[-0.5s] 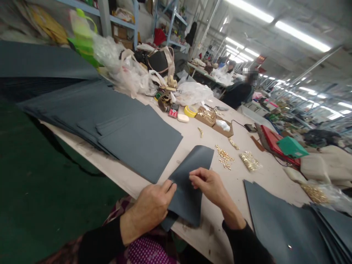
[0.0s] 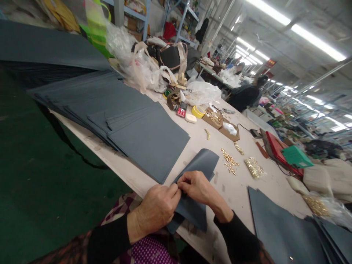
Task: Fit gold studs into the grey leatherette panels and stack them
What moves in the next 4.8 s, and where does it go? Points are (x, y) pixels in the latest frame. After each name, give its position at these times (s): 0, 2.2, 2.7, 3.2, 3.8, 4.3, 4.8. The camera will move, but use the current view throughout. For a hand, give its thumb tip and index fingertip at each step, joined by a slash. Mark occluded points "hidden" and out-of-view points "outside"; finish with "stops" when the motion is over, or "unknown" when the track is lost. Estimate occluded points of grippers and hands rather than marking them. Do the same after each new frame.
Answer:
grey leatherette panel: (194, 189) (199, 164) (201, 178) (275, 228) (286, 234) stops
handful of gold studs: hidden hidden hidden hidden (174, 203) (157, 186) (163, 189)
gold stud: hidden hidden (185, 187) (270, 227) outside hidden hidden
right hand: (183, 185)/(180, 189) (183, 185)/(181, 188) (198, 185)/(200, 175) (298, 230)/(302, 209) (202, 225)/(197, 215) (159, 201)/(161, 193) (170, 190)/(165, 187)

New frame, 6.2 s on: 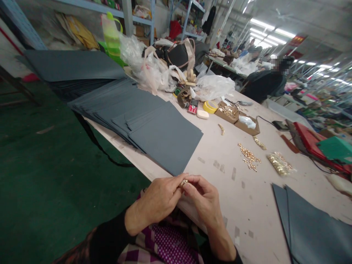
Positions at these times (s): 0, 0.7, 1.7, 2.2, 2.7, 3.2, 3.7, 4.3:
handful of gold studs: (183, 183) (183, 186) (185, 187) (185, 188) (184, 187) (183, 189) (184, 190) (147, 175)
left hand: (182, 186)/(192, 180) (179, 189)/(182, 193) (185, 191)/(193, 179) (185, 192)/(191, 177) (184, 191)/(195, 184) (186, 195)/(195, 181) (187, 195)/(197, 181) (158, 173)/(160, 173)
right hand: (185, 184)/(183, 182) (189, 188)/(182, 182) (190, 187)/(187, 185) (192, 190)/(185, 186) (190, 188)/(183, 183) (189, 190)/(182, 187) (189, 189)/(184, 188) (174, 155)/(171, 157)

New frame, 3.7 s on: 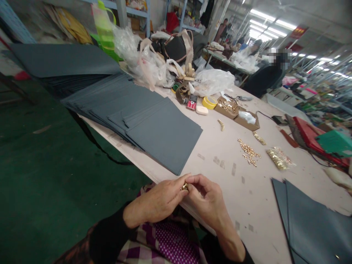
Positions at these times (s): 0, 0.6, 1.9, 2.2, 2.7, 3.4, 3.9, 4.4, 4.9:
grey leatherette panel: (166, 133) (164, 133) (184, 172) (186, 172) (188, 171) (195, 172) (216, 179) (219, 179) (216, 180)
handful of gold studs: (184, 187) (146, 173) (151, 187) (160, 181) hidden hidden hidden hidden hidden
left hand: (187, 192)/(197, 178) (157, 171)/(159, 170) (168, 186)/(168, 181) (179, 183)/(178, 171) (177, 173)/(175, 173) (184, 176)/(182, 171) (178, 188)/(194, 176) (182, 196)/(196, 178) (186, 196)/(196, 187)
right hand: (189, 186)/(184, 185) (173, 152)/(170, 154) (181, 171)/(183, 170) (182, 169)/(183, 170) (181, 169)/(183, 172) (184, 168)/(191, 167) (246, 159)/(240, 156) (247, 156)/(243, 157) (202, 176)/(198, 179)

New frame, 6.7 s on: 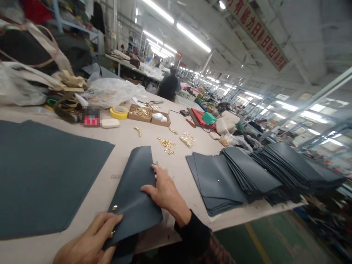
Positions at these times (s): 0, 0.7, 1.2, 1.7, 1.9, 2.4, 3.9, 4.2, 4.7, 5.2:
grey leatherette panel: (136, 194) (213, 174) stops
grey leatherette panel: (49, 180) (49, 180) (49, 180) (49, 180) (49, 180) (18, 186) (125, 202) (140, 197) stops
handful of gold studs: hidden hidden (125, 215) (94, 232) (75, 242) outside hidden hidden hidden hidden
gold stud: (115, 208) (216, 177) stops
right hand: (141, 190)/(148, 168) (232, 176)/(231, 169) (204, 170)/(203, 166) (102, 233)/(90, 236) (84, 234)/(67, 242) (52, 200)/(49, 208) unknown

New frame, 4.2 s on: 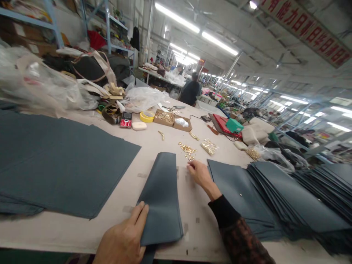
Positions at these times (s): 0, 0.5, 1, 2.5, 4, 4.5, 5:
grey leatherette panel: (162, 199) (163, 201) (161, 200) (157, 203) (192, 195) (247, 200) (247, 200)
handful of gold studs: hidden hidden hidden hidden (160, 241) (153, 234) (130, 228)
gold stud: hidden hidden hidden hidden (177, 200) (254, 211) (254, 211)
left hand: (130, 239)/(146, 208) (129, 238)/(146, 210) (130, 239)/(146, 209) (131, 246)/(147, 223) (172, 243)/(171, 232) (153, 235)/(155, 201) (123, 232)/(130, 199)
right hand: (188, 167)/(186, 166) (194, 160)/(194, 163) (194, 160)/(193, 163) (145, 209)/(143, 213) (207, 186)/(206, 168) (218, 199)/(215, 194) (140, 228)/(129, 228)

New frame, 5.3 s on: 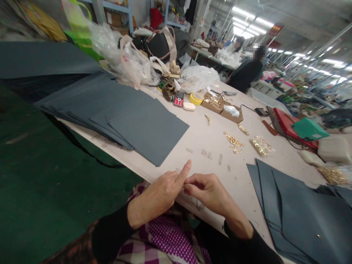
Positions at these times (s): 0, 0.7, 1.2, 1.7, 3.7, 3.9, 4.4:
grey leatherette panel: (151, 131) (151, 131) (151, 131) (172, 171) (199, 175) stops
handful of gold studs: (177, 181) (156, 175) (142, 171) (127, 193) hidden hidden hidden
left hand: (173, 186)/(189, 163) (167, 184)/(181, 158) (150, 166)/(154, 157) (140, 183)/(138, 185) (172, 185)/(186, 171) stops
right hand: (188, 187)/(183, 190) (182, 182)/(176, 184) (161, 152)/(157, 151) (170, 180)/(165, 182) (197, 162)/(196, 166) (227, 155)/(223, 154) (241, 152)/(240, 152)

